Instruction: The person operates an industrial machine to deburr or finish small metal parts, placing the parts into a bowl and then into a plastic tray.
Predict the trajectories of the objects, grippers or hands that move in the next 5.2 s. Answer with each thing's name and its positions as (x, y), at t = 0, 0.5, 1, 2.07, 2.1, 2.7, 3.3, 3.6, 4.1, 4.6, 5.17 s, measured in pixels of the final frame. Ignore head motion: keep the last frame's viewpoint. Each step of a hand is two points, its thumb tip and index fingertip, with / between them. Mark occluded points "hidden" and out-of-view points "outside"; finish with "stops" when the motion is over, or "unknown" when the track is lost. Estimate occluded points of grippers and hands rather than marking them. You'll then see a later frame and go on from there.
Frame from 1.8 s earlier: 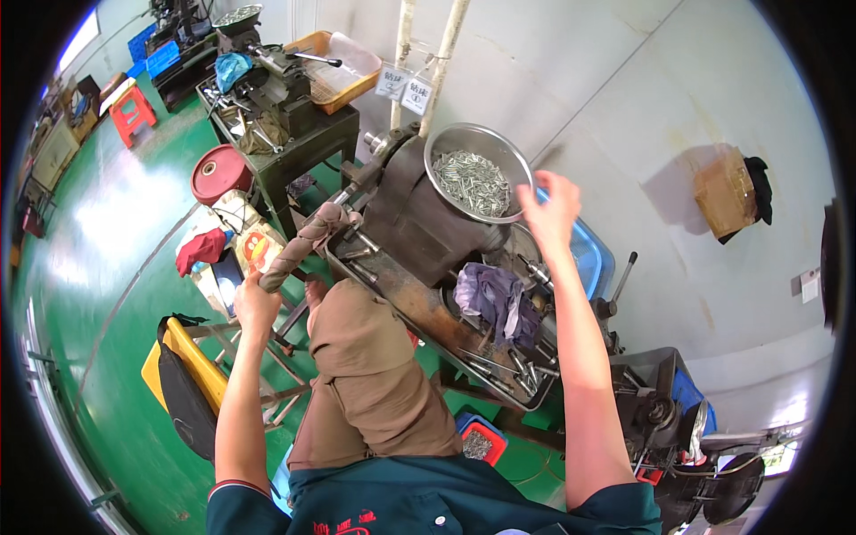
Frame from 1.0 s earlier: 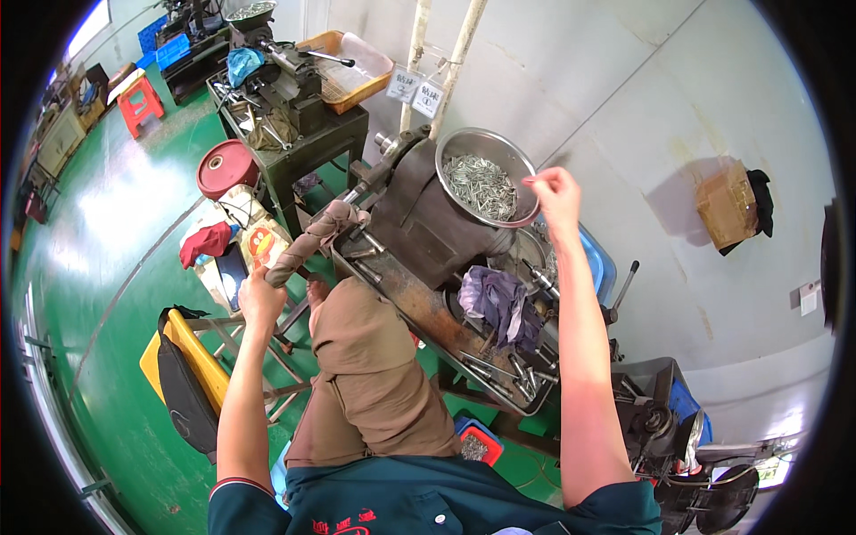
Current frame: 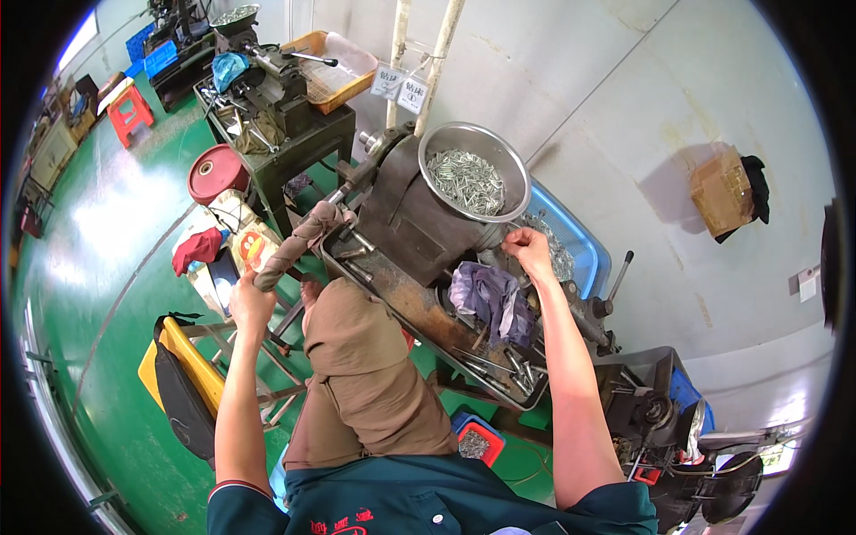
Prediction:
cloth-wrapped lever: (301, 238) (300, 240) (311, 245) (282, 212) (281, 212) (282, 212) (284, 213) (284, 213) (282, 213) (287, 220) (310, 245)
metal lever with black knob: (621, 277) (621, 277) (621, 277) (621, 277) (621, 277) (623, 322) (617, 339) (616, 339) (622, 311) (618, 275) (618, 275)
left hand: (268, 284)/(259, 276) (265, 289)/(260, 278) (278, 300)/(272, 288) (236, 252)/(234, 242) (236, 253)/(234, 242) (235, 254)/(233, 242) (237, 255)/(234, 242) (237, 255)/(232, 242) (237, 256)/(233, 243) (246, 259)/(241, 253) (277, 297)/(268, 284)
right hand: (504, 247)/(507, 241) (506, 248)/(507, 247) (504, 246)/(504, 245) (512, 242)/(512, 244) (516, 240)/(516, 242) (630, 322)/(637, 327) (622, 352)/(626, 371) (621, 351)/(626, 370) (623, 309)/(637, 309) (505, 249)/(505, 246) (513, 246)/(513, 244)

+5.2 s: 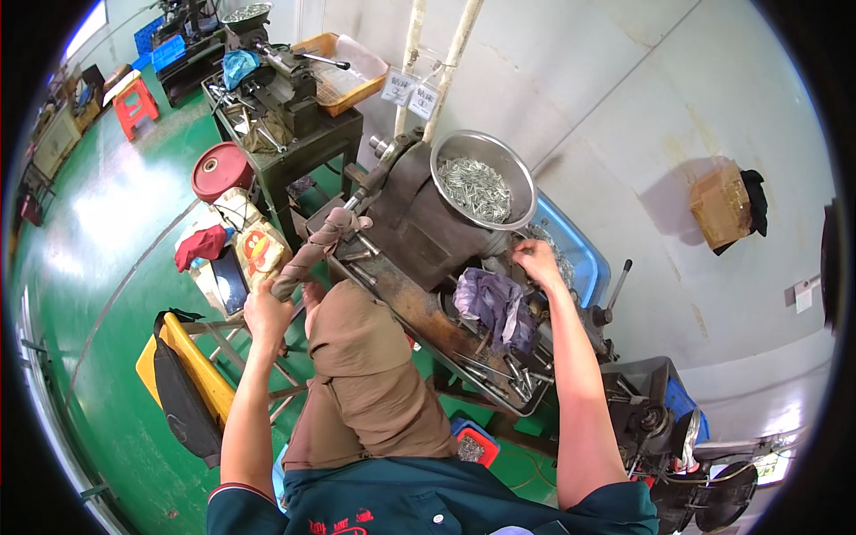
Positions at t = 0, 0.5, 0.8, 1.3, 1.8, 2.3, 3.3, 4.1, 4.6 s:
cloth-wrapped lever: (317, 246) (315, 247) (315, 244) (315, 244) (314, 244) (313, 244) (287, 212) stops
metal lever with black knob: (619, 285) (619, 285) (619, 285) (619, 285) (619, 285) (619, 285) (619, 285) (617, 344) (616, 346)
small metal pin: hidden hidden (489, 205) (542, 196) (508, 247) (507, 249) hidden hidden hidden
left hand: (282, 296)/(273, 283) (279, 294)/(269, 281) (279, 292)/(271, 281) (278, 292)/(268, 280) (278, 294)/(271, 281) (279, 292)/(271, 282) (242, 249)/(240, 240) stops
right hand: (517, 254)/(517, 252) (505, 203)/(512, 198) (496, 206)/(496, 204) (546, 200)/(547, 202) (512, 253)/(511, 247) (509, 256)/(512, 250) (536, 242)/(540, 244) (622, 359)/(628, 376) (619, 361)/(624, 380)

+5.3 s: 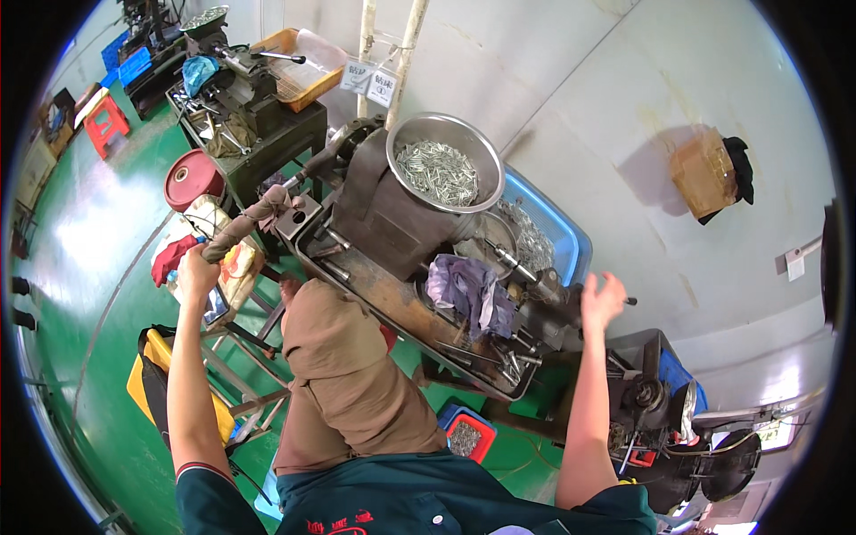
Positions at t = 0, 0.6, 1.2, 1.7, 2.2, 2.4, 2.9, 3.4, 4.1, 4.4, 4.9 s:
cloth-wrapped lever: (254, 217) (267, 233) (276, 245) (288, 247) (284, 246) (285, 245) (274, 248) stops
metal lever with black knob: (615, 301) (611, 281) stops
left hand: (212, 259)/(207, 247) (235, 279)/(228, 273) (244, 296)/(238, 284) (257, 303)/(249, 291) (254, 303)/(243, 289) (255, 303)/(244, 288) (265, 310)/(248, 283) (289, 315)/(288, 312) (363, 410)/(348, 403) (357, 413)/(340, 395) (368, 411)/(342, 367)
right hand: (588, 278)/(602, 276) (484, 239)/(485, 237) (486, 237)/(487, 234) (482, 237)/(483, 236) (481, 237)/(483, 236) (485, 237)/(486, 237) (488, 171)/(505, 156) (452, 159)/(469, 158) (457, 162)/(466, 161) (457, 161)/(465, 162) (466, 155)/(474, 151)

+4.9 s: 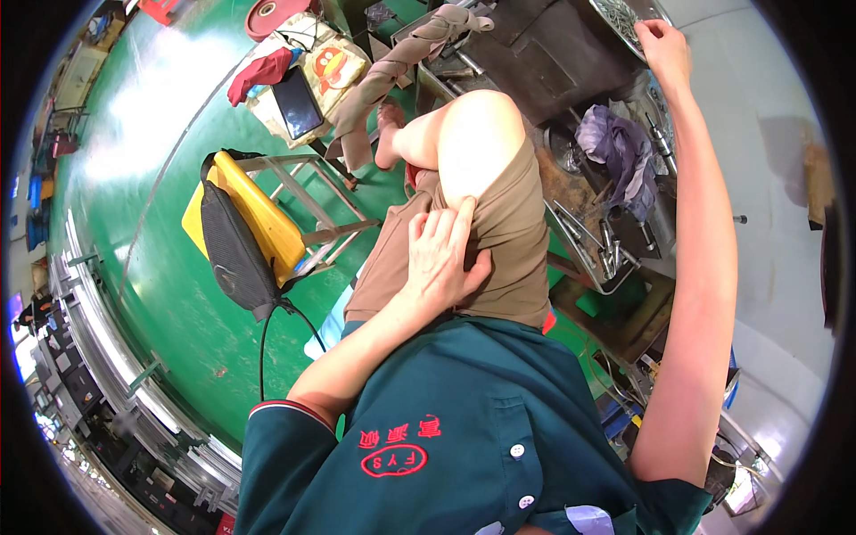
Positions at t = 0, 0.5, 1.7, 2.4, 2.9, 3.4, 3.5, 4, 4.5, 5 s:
left hand: (482, 255)/(471, 194) (490, 241)/(479, 193) (490, 182)/(460, 130) (481, 219)/(460, 180) (473, 205)/(451, 164) (472, 208)/(449, 167) (473, 206)/(452, 170) (466, 201)/(443, 163) (452, 213)/(433, 203) (456, 180)/(442, 154)
right hand: (639, 23)/(644, 25) (640, 23)/(646, 26) (617, 33)/(624, 31) (622, 35)/(626, 31) (622, 35)/(626, 31) (621, 36)/(623, 33) (623, 35)/(625, 33) (623, 26)/(631, 29) (620, 32)/(623, 33) (618, 26)/(623, 24)

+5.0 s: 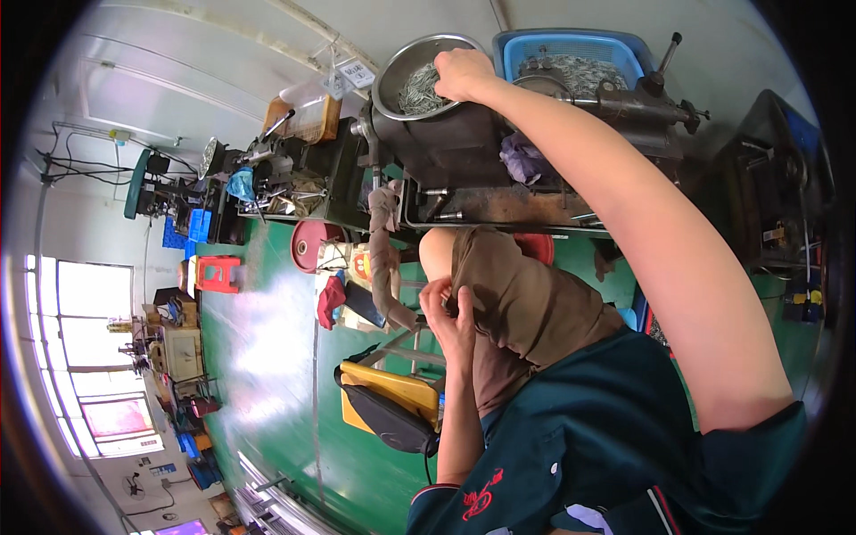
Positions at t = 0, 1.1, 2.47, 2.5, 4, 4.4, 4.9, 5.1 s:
cloth-wrapped lever: (381, 243) (382, 237) (382, 238) (382, 238) (349, 234) stops
metal lever with black knob: (667, 55) (667, 55) (667, 55) (667, 55) (667, 55) (667, 55) (694, 101) (694, 103)
small metal pin: hidden (454, 36) (514, 91) (514, 91) (516, 93) (524, 105) stops
left hand: (468, 289)/(449, 281) (393, 272)/(364, 268) (394, 277)/(379, 274) (394, 277)/(378, 273) (349, 273)/(341, 273) stops
right hand: (445, 84)/(449, 74) (458, 40)/(460, 39) (527, 106)/(520, 103) (527, 107)/(520, 103) (523, 104)/(523, 95) (619, 46)/(631, 46) (710, 114)/(729, 132) (710, 119)/(730, 137)

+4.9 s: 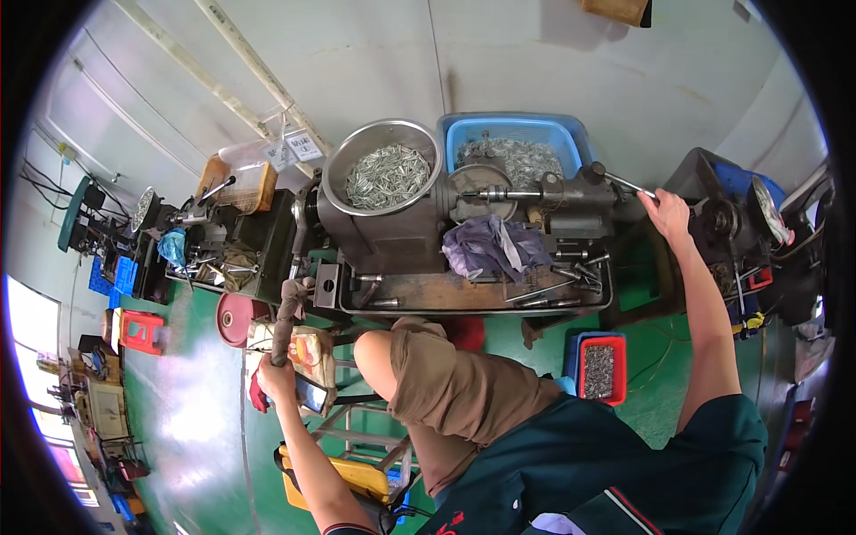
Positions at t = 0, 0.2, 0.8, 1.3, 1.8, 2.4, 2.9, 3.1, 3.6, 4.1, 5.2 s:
cloth-wrapped lever: (285, 320) (286, 318) (287, 317) (284, 319) (289, 321) (321, 322) stops
metal lever with black knob: (630, 186) (630, 188) (628, 187) (624, 158) (587, 129) stops
small metal pin: hidden hidden hidden hidden hidden hidden hidden hidden (390, 174) (455, 171) (458, 187)
left hand: (285, 358)/(276, 359) (285, 357)/(277, 358) (287, 356)/(279, 355) (285, 358)/(277, 358) (290, 360)/(282, 363) (331, 364)/(318, 367) stops
right hand: (643, 192)/(659, 204) (642, 197)/(660, 210) (641, 195)/(659, 209) (618, 157)/(630, 149) (464, 191)/(465, 190) (475, 187)/(474, 181) (409, 174)/(407, 164) (407, 179)/(404, 171) (400, 174)/(399, 169) (464, 167)/(462, 164) (466, 197)/(468, 189)

